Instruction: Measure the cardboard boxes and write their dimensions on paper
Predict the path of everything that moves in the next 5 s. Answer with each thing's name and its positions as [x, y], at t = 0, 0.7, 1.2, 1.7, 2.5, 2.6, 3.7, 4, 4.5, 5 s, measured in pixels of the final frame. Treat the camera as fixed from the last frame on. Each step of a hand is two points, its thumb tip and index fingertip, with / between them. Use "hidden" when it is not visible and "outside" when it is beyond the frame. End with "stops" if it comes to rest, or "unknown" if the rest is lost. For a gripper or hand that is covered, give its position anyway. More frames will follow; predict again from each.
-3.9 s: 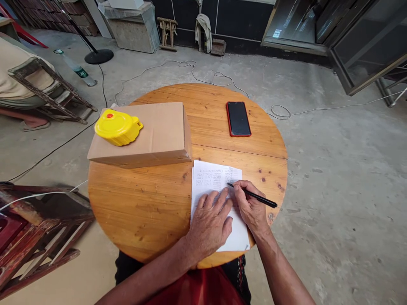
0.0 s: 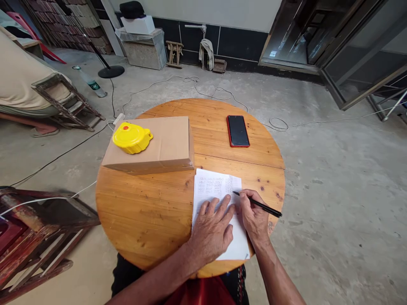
black pen: [258, 203] [254, 202] [255, 203] [264, 205] [242, 175] stops
white paper sheets: [220, 213] [219, 212] [220, 212] [220, 212] [220, 213] [221, 213] [234, 184] stops
left hand: [231, 226]/[234, 207] [232, 226]/[235, 206] [232, 226]/[234, 207] [232, 226]/[235, 206] [201, 240]/[210, 226] [197, 243]/[205, 228] [224, 220]/[225, 200] [209, 234]/[215, 213] [148, 225]/[146, 206] [102, 149]/[109, 139]
right hand: [242, 194]/[239, 197] [240, 193]/[237, 195] [241, 193]/[237, 196] [249, 193]/[244, 194] [250, 197]/[239, 186] [253, 196]/[246, 186] [257, 169]/[252, 171] [262, 185]/[258, 184] [236, 184]/[235, 186] [119, 148]/[134, 120]

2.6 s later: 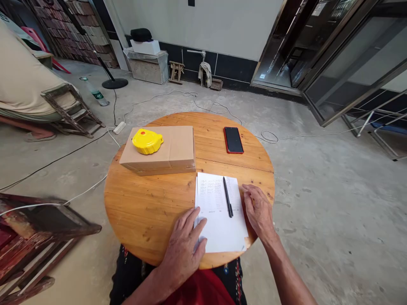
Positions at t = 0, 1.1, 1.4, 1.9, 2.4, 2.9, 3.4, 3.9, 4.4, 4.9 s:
white paper sheets: [220, 211] [231, 186] [231, 186] [235, 188] stops
brown cardboard box: [159, 149] [159, 149] [159, 149] [159, 149] [160, 149] [160, 169] [165, 189] [168, 197] stops
yellow tape measure: [147, 141] [147, 141] [147, 141] [147, 141] [146, 138] [234, 163] [225, 197] [228, 239] [191, 302] [207, 288]
left hand: [199, 237]/[206, 223] [223, 217]/[223, 199] [209, 230]/[215, 210] [156, 219]/[155, 201] [120, 150]/[124, 143] [131, 184]/[123, 166] [141, 211]/[134, 194] [131, 249]/[125, 238] [168, 294]/[181, 281] [130, 289]/[143, 283]
right hand: [247, 195]/[241, 187] [250, 172]/[247, 174] [255, 185]/[252, 185] [233, 183]/[233, 185] [136, 150]/[149, 127] [236, 163]/[233, 152] [234, 194]/[226, 185] [243, 245]/[221, 227] outside/[181, 275] outside/[203, 268]

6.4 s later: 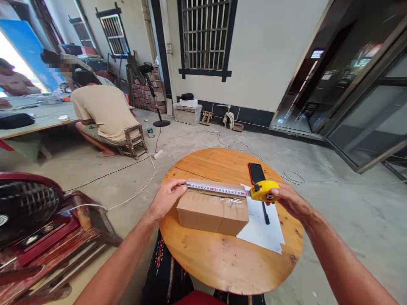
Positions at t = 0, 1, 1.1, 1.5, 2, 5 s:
left hand: [189, 187]/[189, 184] [187, 186]/[188, 183] [187, 186]/[187, 182] [186, 187]/[189, 183] [187, 188]/[190, 186] [186, 195]/[182, 184]
right hand: [269, 191]/[260, 191] [266, 193]/[254, 188] [265, 193]/[253, 187] [270, 204]/[248, 193] [275, 206]/[252, 199] [270, 203]/[251, 197]

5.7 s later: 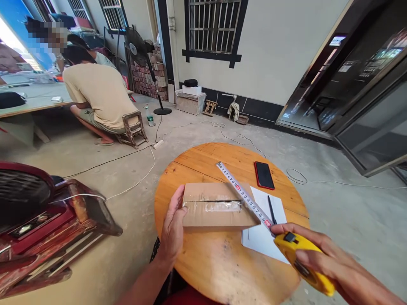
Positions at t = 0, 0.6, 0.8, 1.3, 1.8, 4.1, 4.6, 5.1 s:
brown cardboard box: [218, 206] [215, 205] [213, 205] [215, 206] [216, 205] [214, 213] stops
yellow tape measure: [304, 261] [287, 304] outside outside outside hidden outside outside
left hand: [184, 207]/[183, 187] [184, 207]/[182, 190] [184, 206]/[182, 189] [192, 226]/[178, 199] [192, 224]/[178, 196] [189, 236]/[178, 193] [188, 243]/[192, 189] [187, 232]/[204, 192]
right hand: [294, 244]/[277, 230] [275, 279]/[257, 258] outside/[255, 274] outside/[251, 283] outside/[251, 281] unknown

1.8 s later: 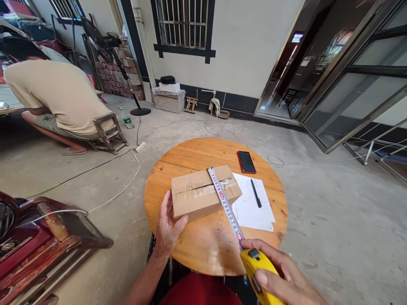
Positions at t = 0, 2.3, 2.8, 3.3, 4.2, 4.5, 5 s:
brown cardboard box: [205, 192] [204, 199] [205, 201] [205, 200] [199, 194] stops
yellow tape measure: [261, 275] hidden [237, 286] [238, 284] [232, 268] [232, 269] [232, 271]
left hand: [185, 213]/[168, 191] [183, 224]/[167, 188] [183, 230]/[181, 182] [181, 222]/[193, 184] [178, 218]/[166, 201] [177, 219]/[167, 203] [177, 219]/[168, 204]

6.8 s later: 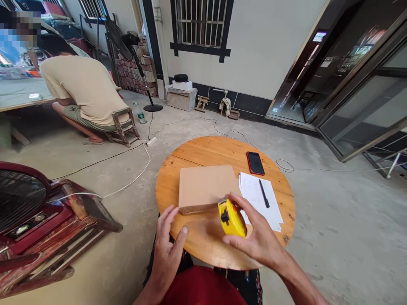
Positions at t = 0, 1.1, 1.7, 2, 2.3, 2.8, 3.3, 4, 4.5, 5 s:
black pen: [264, 193] [264, 193] [264, 193] [261, 196] [257, 203] [279, 211] [278, 207] [268, 213] [271, 194] [266, 182]
white paper sheets: [260, 200] [260, 200] [258, 200] [254, 204] [254, 206] [257, 207] [257, 205] [253, 209] stops
brown cardboard box: [209, 188] [199, 183] [193, 175] stops
yellow tape measure: [232, 219] [196, 169] stops
left hand: [181, 226]/[178, 209] [183, 201]/[178, 195] [208, 231]/[211, 221] [240, 227]/[247, 213] [234, 232]/[239, 217] [234, 230]/[238, 215] [234, 230]/[238, 210] [240, 234]/[238, 221] stops
right hand: [224, 234]/[227, 193] [229, 199]/[227, 189] [267, 208]/[267, 199] [259, 214]/[258, 207] [266, 214]/[259, 208] [276, 215]/[276, 217] [274, 212]/[280, 222] [264, 216]/[271, 226] [268, 198]/[264, 199] [260, 187]/[258, 188]

